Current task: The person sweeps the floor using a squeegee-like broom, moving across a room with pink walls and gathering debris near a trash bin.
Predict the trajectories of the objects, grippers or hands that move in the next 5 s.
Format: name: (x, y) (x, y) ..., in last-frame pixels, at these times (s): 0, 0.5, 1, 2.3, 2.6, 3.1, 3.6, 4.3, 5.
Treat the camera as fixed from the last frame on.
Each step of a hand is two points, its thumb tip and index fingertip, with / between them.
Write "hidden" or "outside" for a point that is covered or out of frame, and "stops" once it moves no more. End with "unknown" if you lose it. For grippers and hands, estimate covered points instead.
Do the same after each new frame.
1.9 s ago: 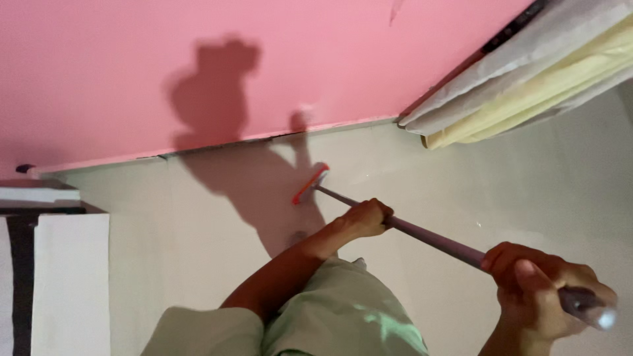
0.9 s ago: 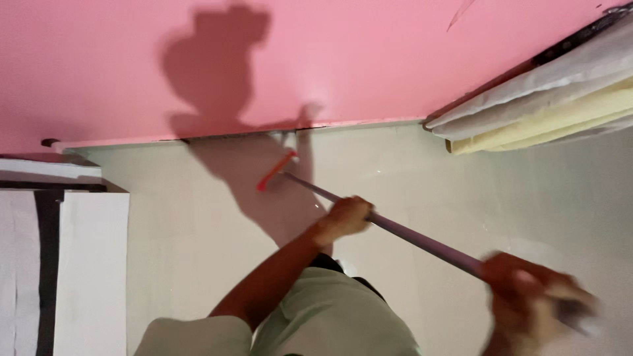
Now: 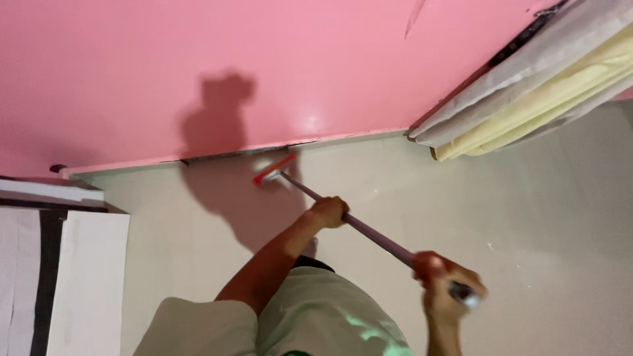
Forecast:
red-headed broom with long grey handle: (358, 224) (391, 251) (311, 232) (206, 192) (196, 197) (182, 204) (219, 220) (193, 221) (105, 204)
left hand: (347, 222)/(343, 221) (376, 242)/(371, 240) (306, 226)/(305, 223) (228, 198)/(228, 197) (215, 199)/(217, 196) (204, 207)/(207, 207) (244, 222)/(242, 219) (227, 212)/(223, 218) (153, 200)/(152, 205)
right hand: (436, 256)/(426, 283) (473, 282)/(467, 318) (366, 245)/(370, 272) (209, 180)/(227, 217) (190, 188)/(205, 215) (169, 194)/(183, 222) (201, 217)/(214, 248) (156, 219)/(178, 249) (38, 207)/(54, 229)

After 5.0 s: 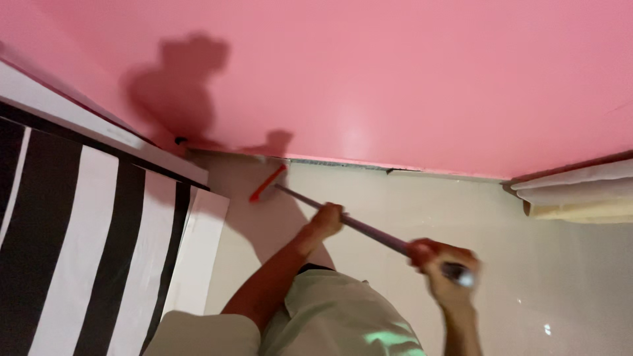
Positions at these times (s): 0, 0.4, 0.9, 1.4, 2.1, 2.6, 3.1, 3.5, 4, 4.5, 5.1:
red-headed broom with long grey handle: (356, 224) (385, 248) (414, 263) (418, 259) (457, 316) (478, 314) (436, 322) (407, 311) (374, 325) (372, 308) (381, 332)
left hand: (347, 216)/(341, 220) (379, 243)/(369, 242) (401, 255)/(395, 255) (396, 245)/(393, 243) (430, 292)/(413, 292) (439, 291)/(430, 288) (409, 306)/(400, 304) (390, 292)/(381, 294) (354, 304)/(346, 305) (351, 287)/(344, 288) (350, 305)/(344, 307)
right hand: (421, 247)/(422, 269) (491, 285)/(486, 319) (518, 304)/(506, 326) (526, 324)/(505, 333) outside outside outside outside outside (464, 334)/outside (483, 354)/outside

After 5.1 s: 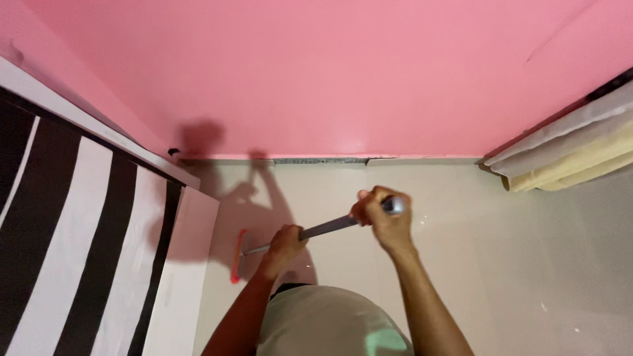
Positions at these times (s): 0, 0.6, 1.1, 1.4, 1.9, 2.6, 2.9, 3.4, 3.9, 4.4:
red-headed broom with long grey handle: (316, 230) (362, 246) (423, 261) (393, 275) (326, 281) (328, 295) (305, 295) (334, 326) (330, 334) (312, 277)
left hand: (306, 238)/(302, 242) (345, 248)/(343, 242) (403, 258)/(397, 255) (376, 268)/(374, 266) (320, 276)/(317, 277) (324, 289)/(321, 287) (306, 285)/(301, 287) (346, 305)/(337, 308) (333, 325)/(328, 315) (325, 271)/(326, 273)
right hand: (363, 190)/(371, 214) (427, 222)/(432, 251) (491, 242)/(489, 274) (486, 279)/(482, 316) (384, 267)/(395, 304) (417, 305)/(429, 343) (362, 301)/(378, 339) outside outside (306, 260)/(332, 280)

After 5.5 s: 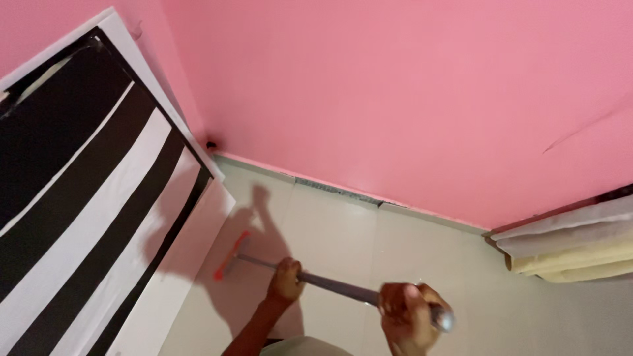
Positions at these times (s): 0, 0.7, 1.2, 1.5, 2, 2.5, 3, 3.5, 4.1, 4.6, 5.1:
red-headed broom with long grey handle: (316, 281) (378, 324) (386, 317) (448, 344) (346, 324) (335, 354) outside outside outside outside outside
left hand: (304, 272)/(298, 271) (355, 318)/(354, 316) (363, 306)/(362, 298) (420, 339)/(415, 334) (328, 315)/(325, 310) (328, 339)/(323, 335) outside/(294, 354) outside outside outside outside
right hand: (412, 287)/(415, 316) (466, 336)/outside (482, 338)/outside (542, 349)/outside (442, 350)/outside outside outside outside outside outside outside

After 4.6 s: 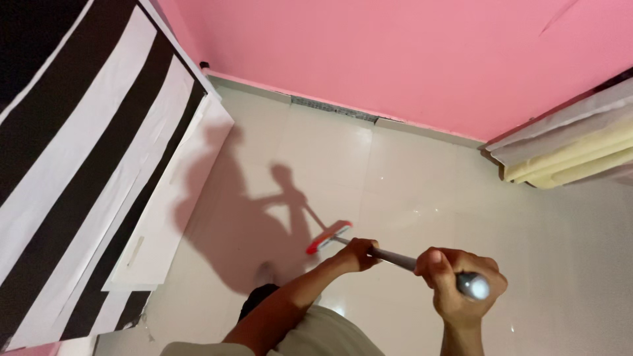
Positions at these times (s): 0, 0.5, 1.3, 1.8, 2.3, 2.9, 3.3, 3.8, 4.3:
red-headed broom with long grey handle: (388, 256) (302, 253) (241, 274) (318, 319) (258, 300) outside (275, 326) outside (307, 355)
left hand: (379, 260)/(372, 256) (292, 249)/(291, 248) (255, 266)/(254, 262) (330, 307)/(327, 303) (259, 285)/(256, 282) (320, 323)/(317, 318) (271, 301)/(268, 300) outside/(348, 353) (301, 326)/(298, 321)
right hand: (436, 245)/(440, 283) (369, 257)/(384, 283) (285, 300)/(292, 333) (347, 355)/outside (306, 324)/(313, 352) outside (319, 351)/outside outside outside

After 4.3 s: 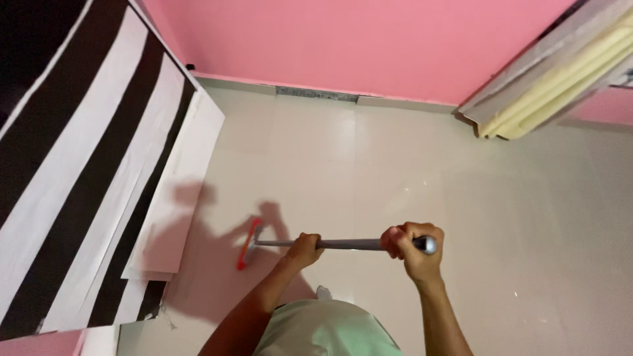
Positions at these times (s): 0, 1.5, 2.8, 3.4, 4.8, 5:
red-headed broom with long grey handle: (335, 244) (299, 304) (300, 318) (321, 337) (298, 325) (323, 336)
left hand: (323, 248)/(320, 246) (306, 298)/(301, 295) (294, 301)/(288, 298) (304, 320)/(301, 317) (289, 296)/(280, 304) (313, 312)/(303, 317)
right hand: (397, 225)/(414, 253) (345, 328)/outside (348, 349)/outside outside outside (366, 354)/outside

